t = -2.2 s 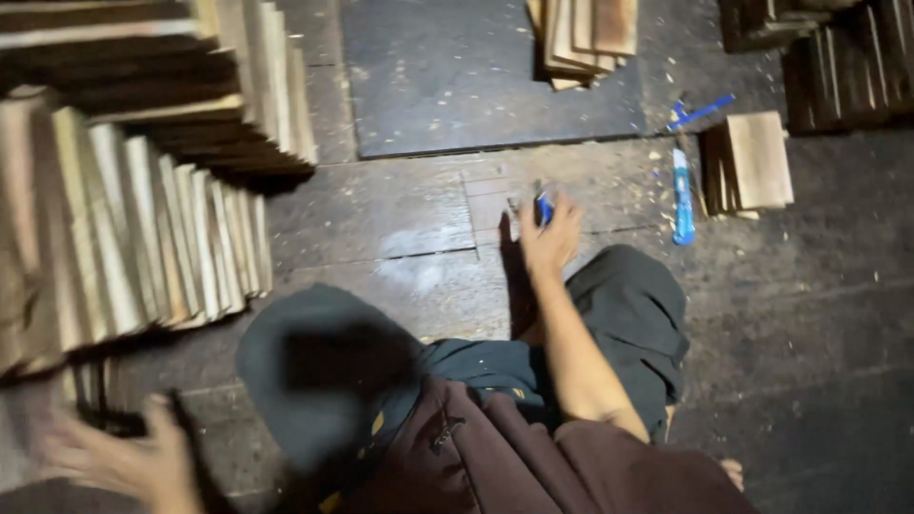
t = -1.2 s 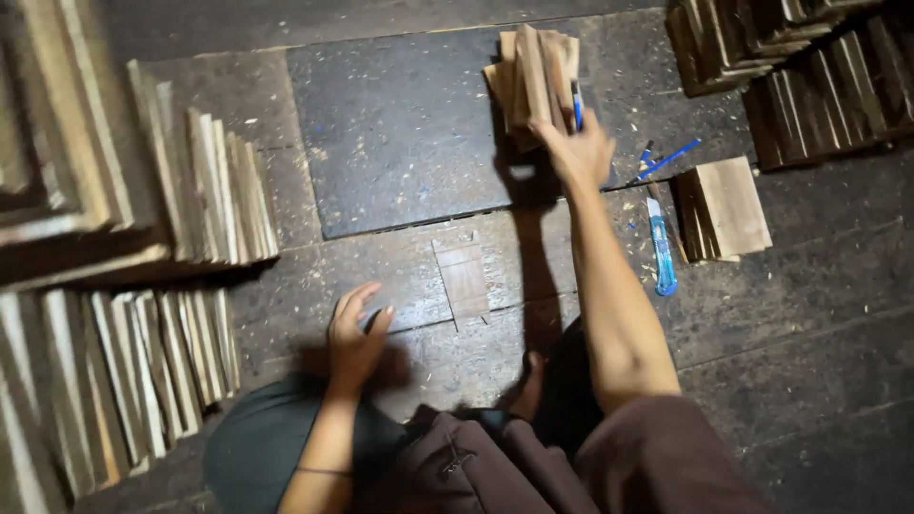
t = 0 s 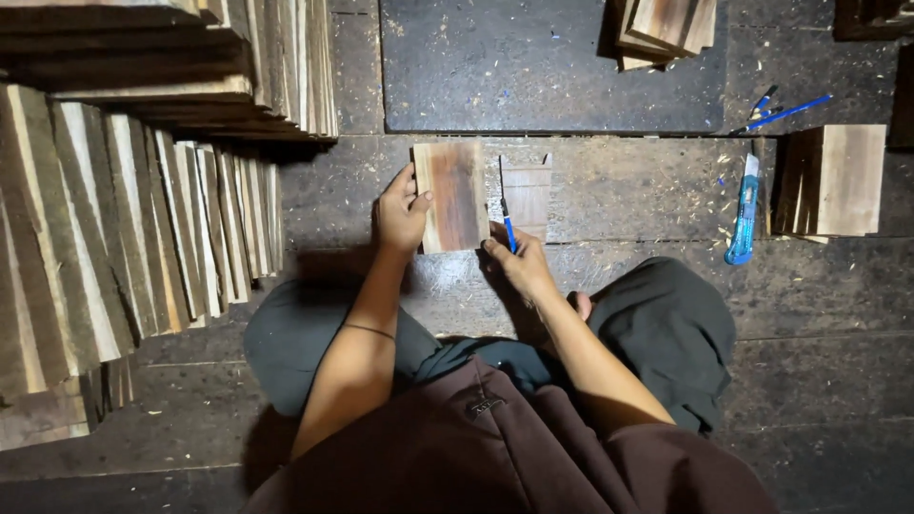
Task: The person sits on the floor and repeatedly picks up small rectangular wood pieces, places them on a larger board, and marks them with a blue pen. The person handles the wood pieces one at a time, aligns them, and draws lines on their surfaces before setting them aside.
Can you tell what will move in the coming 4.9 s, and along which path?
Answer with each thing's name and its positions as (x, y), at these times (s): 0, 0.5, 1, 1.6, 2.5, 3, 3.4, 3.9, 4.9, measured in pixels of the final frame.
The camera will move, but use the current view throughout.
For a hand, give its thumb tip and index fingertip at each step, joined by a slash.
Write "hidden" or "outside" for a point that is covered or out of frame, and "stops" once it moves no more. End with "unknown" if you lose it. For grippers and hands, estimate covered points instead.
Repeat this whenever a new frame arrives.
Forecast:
blue pen: (510, 231) (546, 227) (549, 254) (557, 196) (528, 222) (472, 222) (475, 220) (472, 219) (482, 226)
small rectangular wood piece with reddish grain: (451, 196) (464, 205) (478, 207) (452, 205) (453, 188) stops
thin notched tracing template: (527, 197) (527, 197) (527, 197) (527, 197) (514, 193) (451, 188) stops
left hand: (425, 195)/(408, 165) (445, 203)/(408, 148) (457, 215)/(427, 182) (445, 222)/(435, 216) (451, 247)/(423, 185) (427, 247)/(415, 192) (434, 252)/(421, 187) (437, 248)/(423, 185) (444, 243)/(424, 181)
right hand: (489, 243)/(492, 229) (506, 224)/(515, 210) (531, 228)/(532, 215) (535, 196)/(547, 177) (496, 240)/(541, 200) (448, 238)/(479, 207) (455, 237)/(475, 207) (451, 236)/(470, 206) (458, 243)/(470, 212)

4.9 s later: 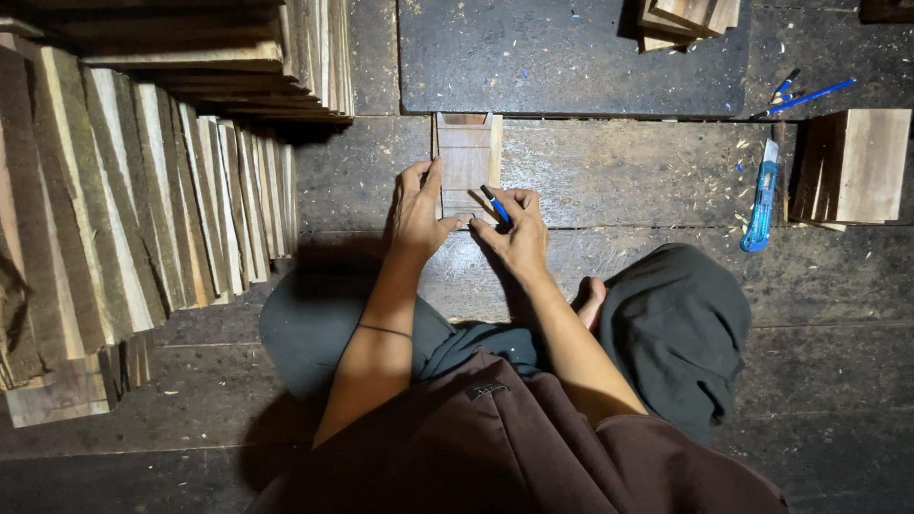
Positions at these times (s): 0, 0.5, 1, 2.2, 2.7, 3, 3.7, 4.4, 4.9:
blue pen: (498, 207) (497, 207) (565, 182) (522, 231) (525, 244) (537, 129) (531, 216) (533, 250) (438, 200)
left hand: (460, 224)/(440, 161) (460, 218)/(439, 158) (463, 204)/(455, 158) (466, 208)/(456, 163) (466, 208)/(457, 165) (468, 212)/(459, 168) (469, 207)/(459, 163) (469, 201)/(463, 157) (445, 118)/(462, 100)
right hand: (474, 224)/(486, 193) (473, 224)/(487, 192) (550, 181)/(533, 195) (501, 213)/(508, 228) (504, 230)/(507, 240) (507, 119)/(510, 128) (507, 202)/(509, 206) (504, 235)/(505, 241) (438, 223)/(435, 211)

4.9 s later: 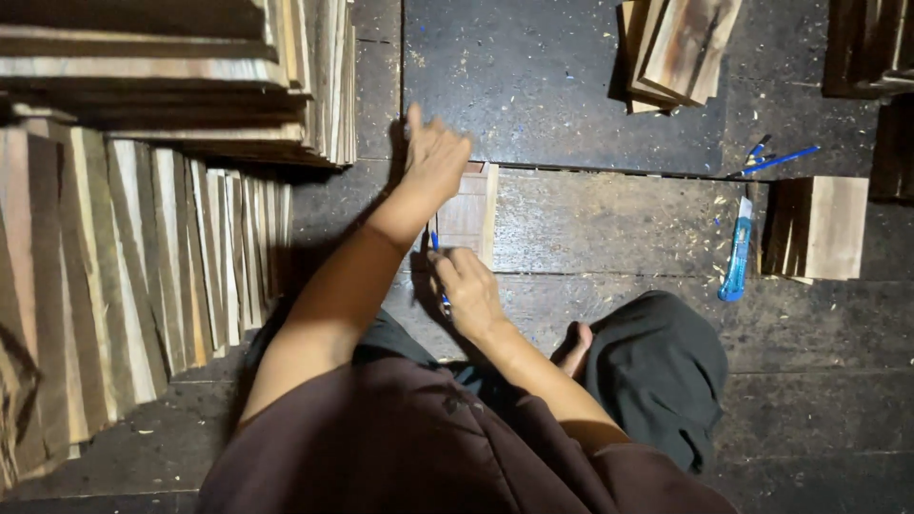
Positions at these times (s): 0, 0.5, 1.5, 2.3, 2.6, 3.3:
blue pen: (436, 247) (436, 207) (437, 191) (436, 203) (438, 267) (507, 197)
left hand: (444, 165)/(461, 149) (442, 169)/(491, 79) (458, 187)/(476, 69) (459, 189)/(475, 70) (456, 188)/(480, 73) (456, 249)/(456, 208)
right hand: (434, 270)/(432, 258) (433, 236)/(430, 233) (438, 228)/(431, 211) (435, 241)/(427, 216) (445, 299)/(433, 280) (481, 184)/(489, 181)

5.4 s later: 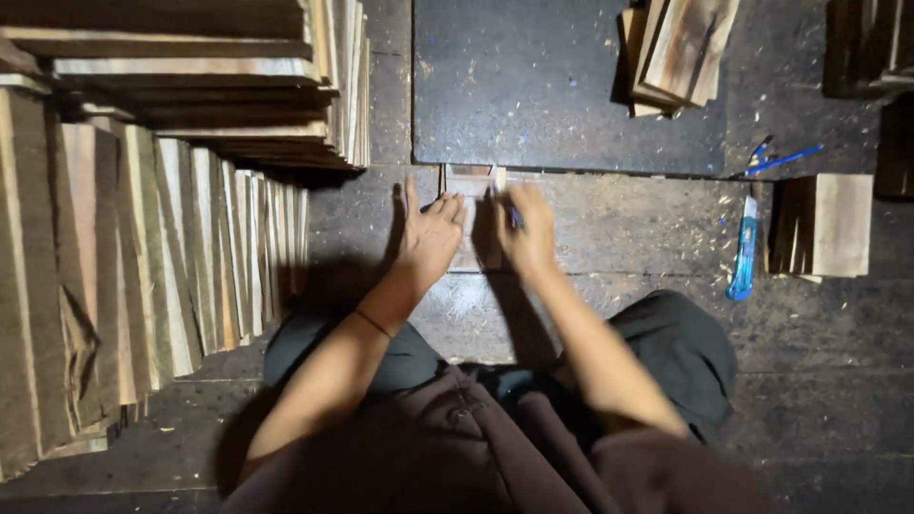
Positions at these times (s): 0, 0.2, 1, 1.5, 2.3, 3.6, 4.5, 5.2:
blue pen: (514, 216) (468, 281) (448, 215) (473, 322) (474, 305) (484, 295) (518, 262) (552, 262)
small rectangular wood piece with reddish grain: (474, 216) (474, 216) (474, 216) (474, 216) (474, 216) (474, 216) (472, 216) outside
thin notched tracing template: (470, 214) (470, 214) (470, 214) (470, 214) (470, 214) (470, 214) (522, 222) (552, 236)
left hand: (463, 238)/(463, 206) (462, 200)/(455, 206) (458, 178)/(493, 128) (461, 194)/(478, 158) (458, 247)/(460, 213) (454, 246)/(457, 212) (488, 245)/(449, 194) outside/(161, 505)
right hand: (496, 205)/(493, 203) (460, 264)/(454, 261) (435, 245)/(435, 230) (470, 322)/(463, 312) (458, 295)/(457, 294) (469, 280)/(466, 280) (503, 273)/(532, 246) (533, 280)/(562, 262)

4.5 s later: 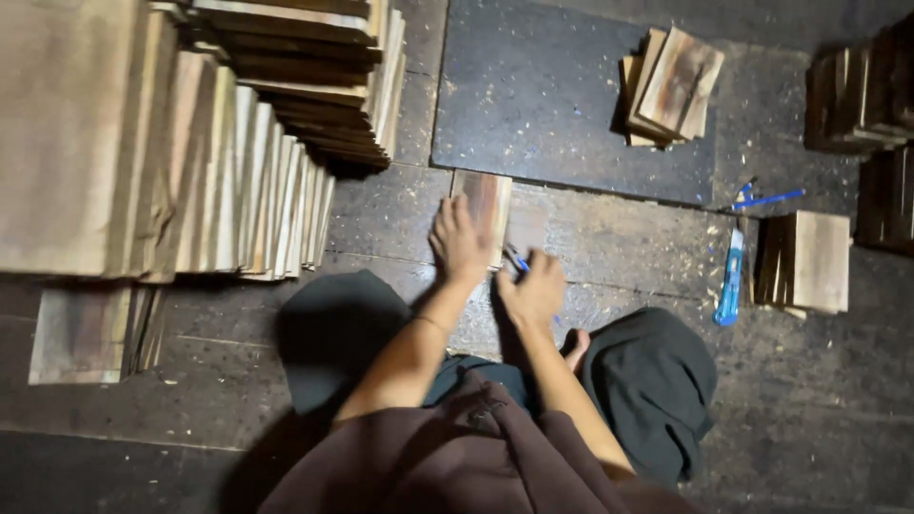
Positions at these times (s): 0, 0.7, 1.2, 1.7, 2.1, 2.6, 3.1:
blue pen: (518, 261) (550, 266) (548, 265) (546, 265) (424, 294) (183, 356) (195, 366)
small rectangular wood piece with reddish grain: (481, 214) (219, 416) (88, 322) (84, 322) (81, 325) (106, 324) (118, 316)
thin notched tracing template: (526, 228) (553, 244) (549, 237) (548, 235) (546, 246) stops
left hand: (493, 243)/(463, 191) (227, 469)/(181, 403) (145, 323)/(68, 271) (151, 299)/(59, 277) outside/(1, 276) (30, 290)/(59, 302) (78, 279)/(68, 274)
right hand: (504, 270)/(533, 248) (532, 282)/(559, 266) (526, 271)/(556, 255) (525, 271)/(553, 260) (414, 280)/(409, 262) (150, 303)/(149, 309) (129, 322)/(136, 331)

